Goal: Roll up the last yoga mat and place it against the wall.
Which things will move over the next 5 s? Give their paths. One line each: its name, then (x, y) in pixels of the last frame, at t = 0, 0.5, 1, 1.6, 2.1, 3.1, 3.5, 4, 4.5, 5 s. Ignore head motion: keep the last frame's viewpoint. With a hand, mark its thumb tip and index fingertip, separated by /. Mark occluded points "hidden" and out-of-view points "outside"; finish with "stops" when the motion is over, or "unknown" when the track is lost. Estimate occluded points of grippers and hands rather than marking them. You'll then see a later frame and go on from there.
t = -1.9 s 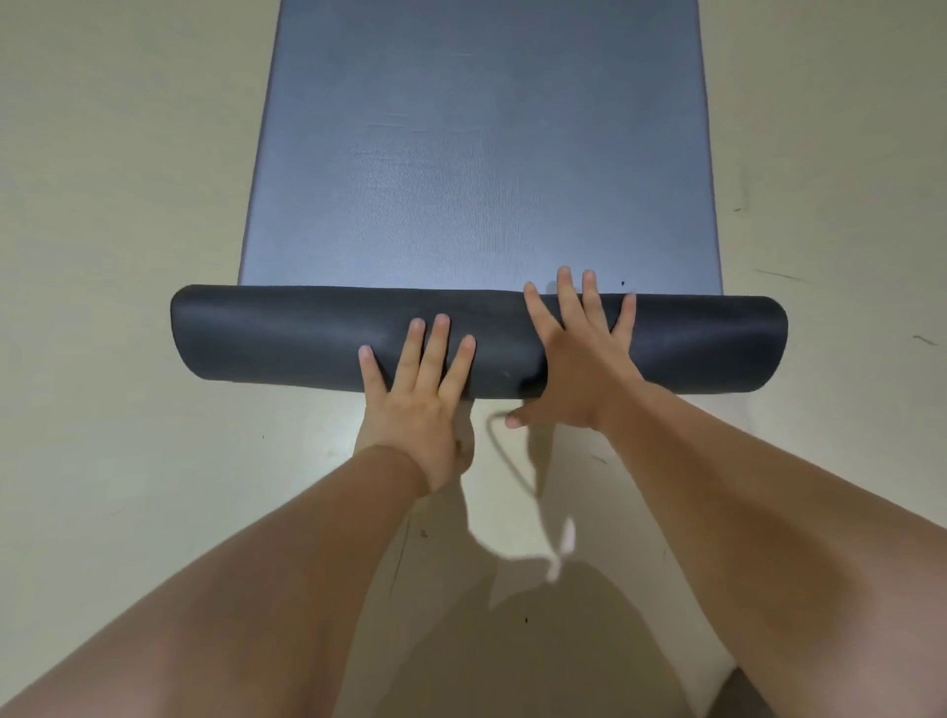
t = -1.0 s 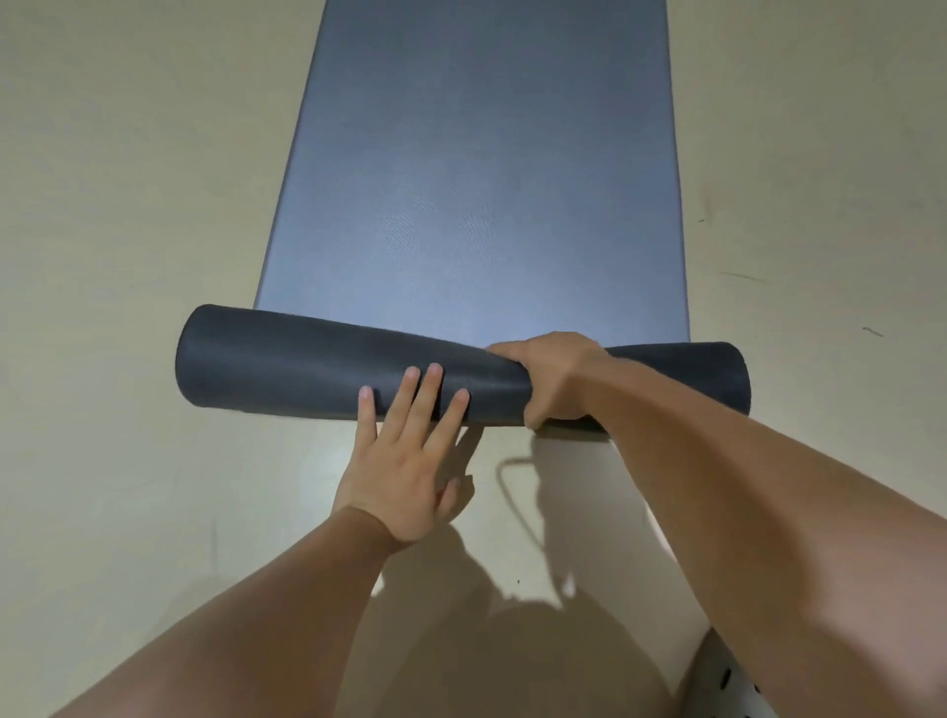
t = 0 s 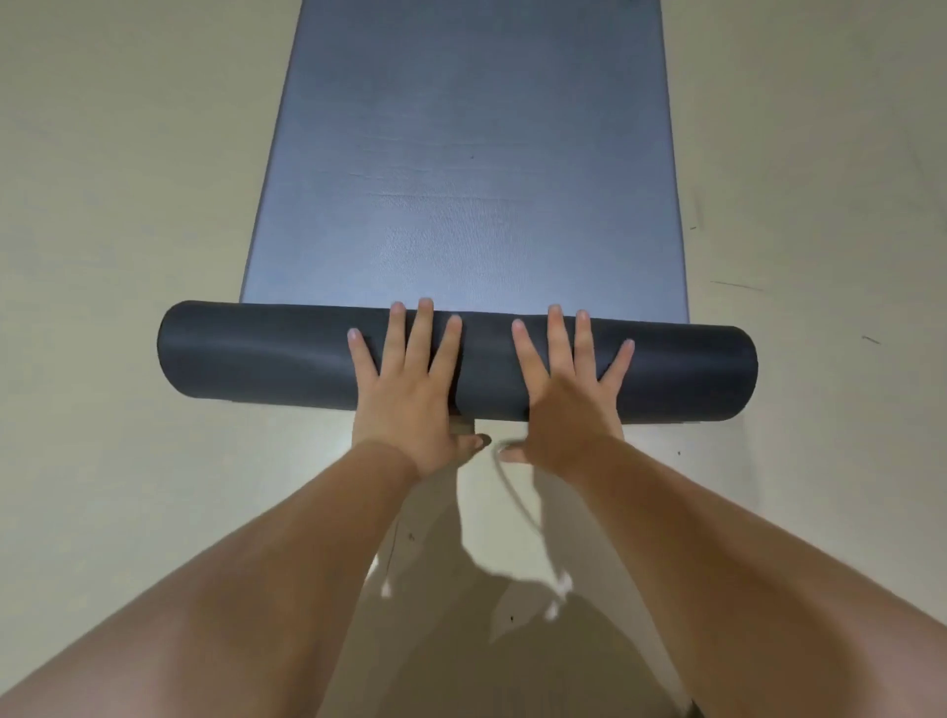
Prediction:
black and blue-gray yoga mat: (471, 351) (472, 316) (473, 362) (484, 395) (487, 339) (486, 414) (486, 433) (481, 379) (482, 316) (483, 301)
left hand: (492, 431)/(450, 311) (484, 397)/(453, 270) (471, 465)/(441, 351) (499, 478)/(465, 335) (507, 451)/(457, 314) (457, 483)/(458, 398) (479, 544)/(463, 403) (499, 446)/(468, 308) (498, 402)/(458, 257) (459, 356)/(472, 255)
right hand: (492, 445)/(527, 317) (529, 372)/(505, 281) (537, 409)/(499, 339) (483, 479)/(520, 356) (511, 406)/(529, 265) (548, 478)/(503, 390) (550, 493)/(500, 372) (525, 492)/(542, 365) (507, 412)/(533, 275) (554, 361)/(519, 265)

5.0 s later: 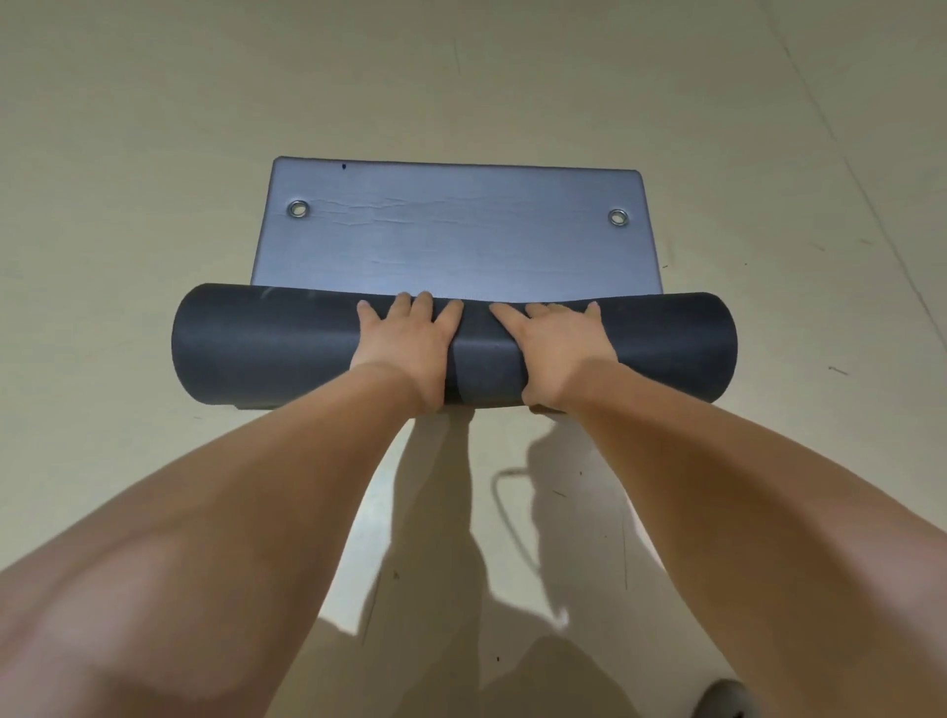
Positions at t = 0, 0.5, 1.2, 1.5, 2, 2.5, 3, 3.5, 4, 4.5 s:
black and blue-gray yoga mat: (465, 340) (474, 458) (476, 399) (478, 358) (481, 321) (478, 389) (467, 449) (471, 404) (420, 436) (408, 400)
left hand: (441, 393)/(453, 297) (493, 543)/(461, 411) (484, 481)/(448, 355) (489, 429)/(459, 290) (466, 381)/(468, 261) (436, 449)/(460, 350) (477, 540)/(460, 398) (503, 458)/(465, 316) (409, 440)/(337, 395) (398, 374)/(363, 370)
right hand: (533, 397)/(498, 306) (531, 522)/(505, 432) (494, 473)/(536, 340) (499, 460)/(533, 324) (532, 387)/(530, 263) (541, 455)/(515, 344) (524, 512)/(495, 389) (511, 478)/(489, 334) (441, 487)/(469, 400) (411, 458)/(425, 384)

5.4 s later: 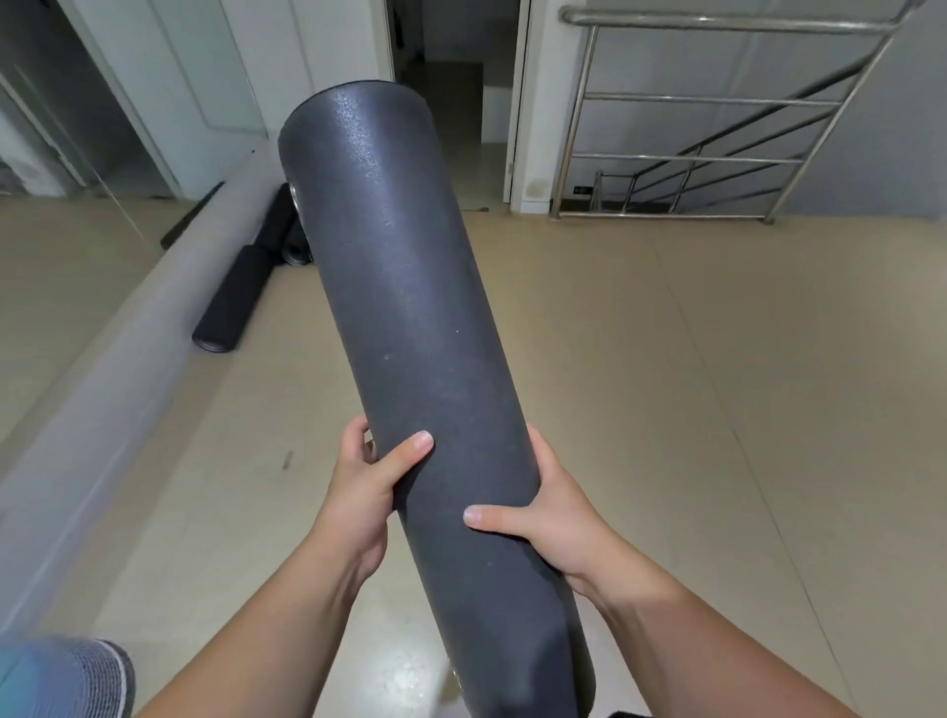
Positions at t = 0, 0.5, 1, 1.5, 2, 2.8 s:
black and blue-gray yoga mat: (447, 407) (346, 216) (223, 117) (181, 78) (240, 142) (284, 289)
left hand: (430, 439)/(405, 407) (336, 229)/(309, 217) (211, 130)/(203, 128) (165, 89)/(164, 80) (225, 138)/(227, 146) (275, 286)/(281, 294)
right hand: (466, 517)/(489, 426) (366, 265)/(377, 237) (238, 147)/(256, 134) (176, 100)/(209, 100) (234, 154)/(254, 155) (273, 292)/(300, 291)

